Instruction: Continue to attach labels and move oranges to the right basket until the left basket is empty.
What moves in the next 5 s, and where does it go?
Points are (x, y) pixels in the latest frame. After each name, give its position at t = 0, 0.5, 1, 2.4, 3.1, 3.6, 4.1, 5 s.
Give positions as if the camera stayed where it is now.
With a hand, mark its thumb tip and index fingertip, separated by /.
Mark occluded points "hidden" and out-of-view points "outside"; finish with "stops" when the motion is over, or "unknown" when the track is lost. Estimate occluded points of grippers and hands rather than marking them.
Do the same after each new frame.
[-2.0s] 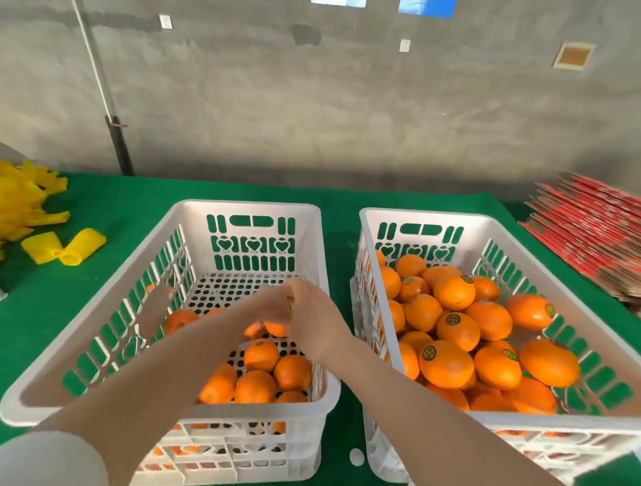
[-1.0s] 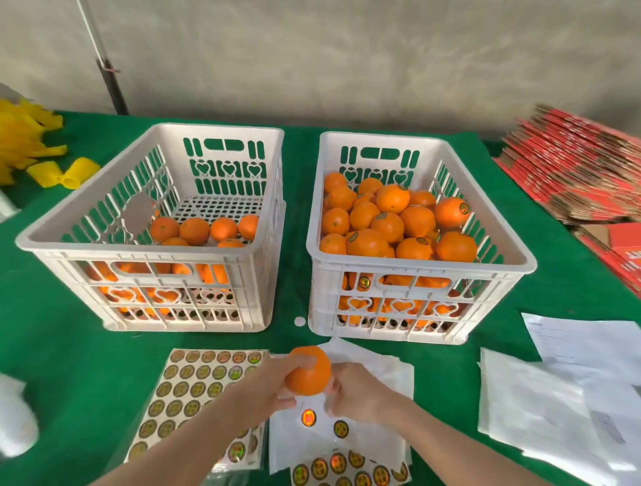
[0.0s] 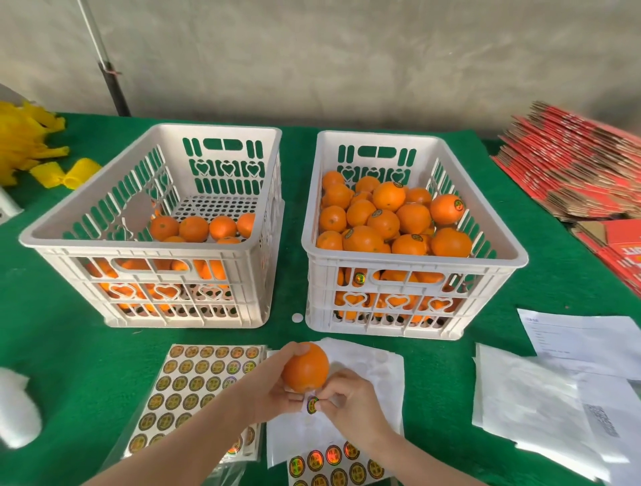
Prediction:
orange: (304, 367) (300, 346) (301, 299) (390, 152) (422, 183) stops
orange: (246, 251) (246, 251) (246, 251) (246, 251) (246, 251) (230, 221) (213, 187) (311, 308)
white sticker backing sheet: (335, 399) (345, 399) (343, 388) stops
oval holographic sticker: (312, 405) (332, 360) (319, 307) (402, 140) hidden hidden hidden hidden
left hand: (318, 354)/(310, 358) (316, 358)/(303, 334) (297, 291)/(308, 285) (329, 199)/(340, 194) (243, 177)/(254, 177) unknown
right hand: (317, 402)/(316, 404) (334, 364)/(332, 363) (320, 303)/(318, 307) (381, 156)/(398, 137) (271, 155)/(270, 135) (237, 211)/(225, 196) (241, 205)/(232, 170) (328, 338)/(334, 302)

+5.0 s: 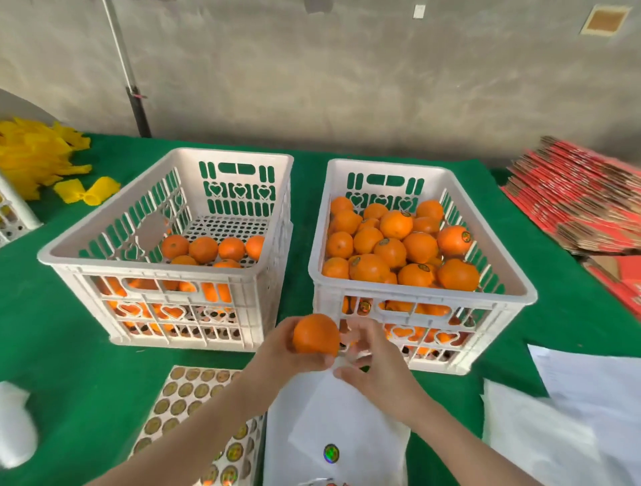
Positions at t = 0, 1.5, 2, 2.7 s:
orange: (316, 337) (312, 394) (308, 382) (296, 311)
white sticker backing sheet: (346, 426) (352, 420) (354, 418) (341, 399)
oval holographic sticker: (330, 453) (328, 428) (334, 415) hidden
left hand: (338, 369)/(318, 326) (317, 378)/(317, 392) (322, 378)/(309, 374) (293, 290)/(315, 293)
right hand: (331, 370)/(339, 333) (335, 429)/(325, 422) (340, 418)/(337, 421) (288, 322)/(340, 252)

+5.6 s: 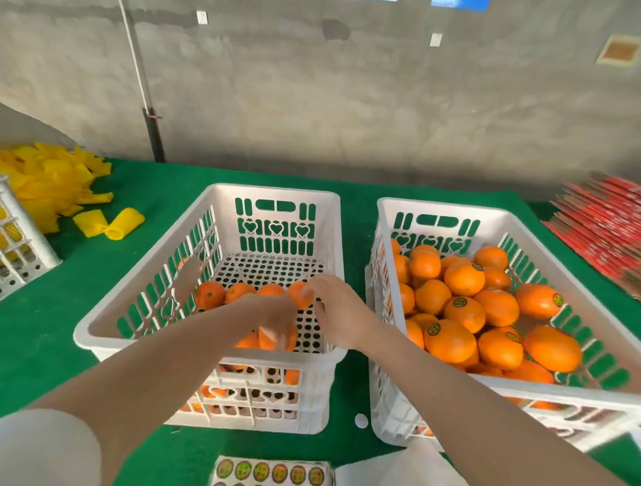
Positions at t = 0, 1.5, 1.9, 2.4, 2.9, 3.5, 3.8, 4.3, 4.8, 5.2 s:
orange: (277, 335) (435, 485) (388, 455) (374, 473) (363, 440) (382, 452) (386, 454) (391, 453) (427, 445) (454, 404)
white sticker backing sheet: (411, 469) outside outside outside stops
oval holographic sticker: hidden hidden hidden hidden outside outside outside outside (490, 386) (495, 400)
left hand: (284, 344)/(281, 327) outside/(448, 465) (409, 453)/(391, 444) (393, 485)/(383, 480) (381, 446)/(370, 436) (406, 462)/(394, 456) (411, 466)/(400, 459) (426, 473)/(399, 434) (437, 412)/(461, 454) (512, 453)/(469, 394)
right hand: (322, 302)/(301, 293) outside outside outside outside outside outside outside outside/(492, 399) (531, 417)/(510, 359)

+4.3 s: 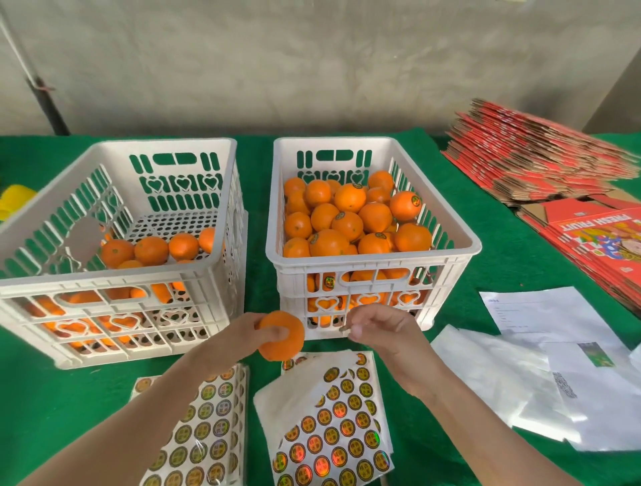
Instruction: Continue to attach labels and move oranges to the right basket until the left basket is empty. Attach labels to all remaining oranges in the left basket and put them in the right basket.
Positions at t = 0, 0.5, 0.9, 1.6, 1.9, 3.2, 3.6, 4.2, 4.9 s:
orange: (279, 336) (296, 317) (296, 273) (299, 271) (296, 270) (387, 217) stops
orange: hidden hidden hidden hidden hidden (181, 269) (181, 269) (175, 193) (261, 360)
oval holographic sticker: (346, 328) (311, 249) (311, 256) (311, 270) (303, 275) (394, 208) stops
left hand: (295, 336)/(286, 321) (286, 283)/(317, 315) (294, 274)/(309, 265) (297, 252)/(310, 250) (296, 259)/(308, 251) (242, 222)/(251, 221) unknown
right hand: (346, 333)/(348, 330) (292, 345)/(305, 254) (321, 254)/(328, 228) (310, 253)/(304, 255) (301, 255)/(319, 229) (239, 185)/(231, 174) (175, 231)/(168, 223) (186, 204)/(175, 198) (300, 380)/(302, 344)

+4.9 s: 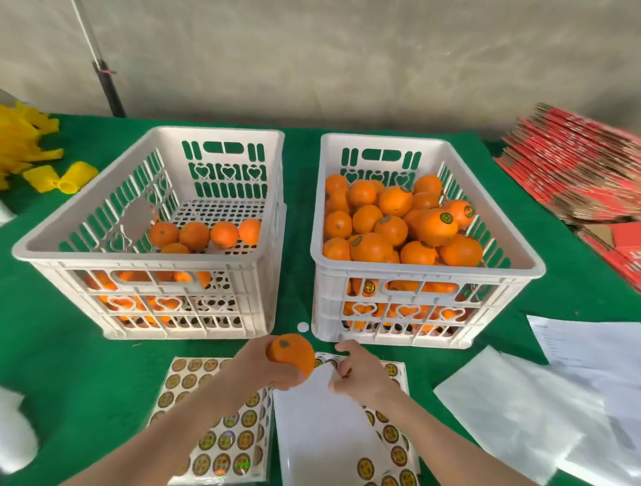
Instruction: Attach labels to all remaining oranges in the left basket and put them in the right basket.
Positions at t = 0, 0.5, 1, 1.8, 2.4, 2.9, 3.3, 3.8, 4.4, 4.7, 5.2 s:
orange: (290, 357) (292, 329) (285, 324) (296, 339) (319, 296) (320, 297) (320, 295) (400, 222) (408, 256) stops
white sticker backing sheet: (322, 431) (330, 393) (314, 395) (312, 411) (322, 396) (322, 396) (322, 396) (322, 396) (322, 396) (339, 393) (472, 408)
oval holographic sticker: (366, 468) (366, 468) (363, 380) (351, 338) (339, 297) (334, 300) (332, 300) (415, 211) (415, 258) stops
left hand: (308, 387)/(305, 351) (308, 348)/(306, 331) (301, 336)/(303, 326) (306, 368)/(311, 318) (316, 278)/(335, 281) (323, 286)/(333, 279) (329, 286)/(333, 279) (322, 209)/(329, 242) (297, 359)/(288, 324) (307, 356)/(305, 356) (383, 341)/(387, 327)
right hand: (329, 384)/(333, 347) (358, 356)/(355, 348) (358, 381)/(346, 365) (357, 337)/(352, 325) (339, 289)/(334, 283) (328, 290)/(327, 287) (321, 298)/(339, 264) (392, 239)/(407, 206) (417, 255)/(415, 228) (364, 316)/(356, 299) (454, 340)/(456, 343)

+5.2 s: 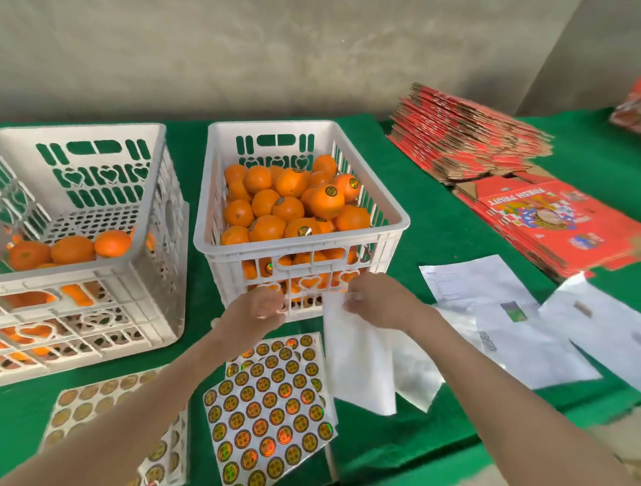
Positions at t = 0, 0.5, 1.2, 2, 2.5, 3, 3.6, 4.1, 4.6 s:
orange: hidden hidden hidden hidden hidden hidden hidden (81, 294) (56, 223)
white sticker backing sheet: (359, 351) (414, 356) (405, 354) (405, 354) (405, 354) (405, 354) hidden hidden hidden
sheet of holographic stickers: (267, 416) (267, 416) (266, 415) (205, 412) (217, 385) (227, 396) (200, 354) hidden hidden
oval holographic sticker: hidden hidden hidden (233, 338) (233, 338) (236, 340) (73, 164) (71, 177) (67, 170)
left hand: (285, 314)/(288, 300) (282, 350)/(288, 336) (237, 383)/(234, 358) (206, 362)/(230, 358) (217, 352)/(238, 343) (227, 351)/(243, 345) (6, 240)/(23, 234) (83, 262)/(86, 245) (66, 226)/(68, 215)
right hand: (346, 298)/(351, 301) (419, 326)/(417, 306) (274, 384)/(283, 338) (226, 366)/(222, 357) (240, 352)/(245, 355) (242, 340)/(244, 346) (66, 187)/(58, 158) (89, 223)/(58, 169) (83, 222)/(51, 166)

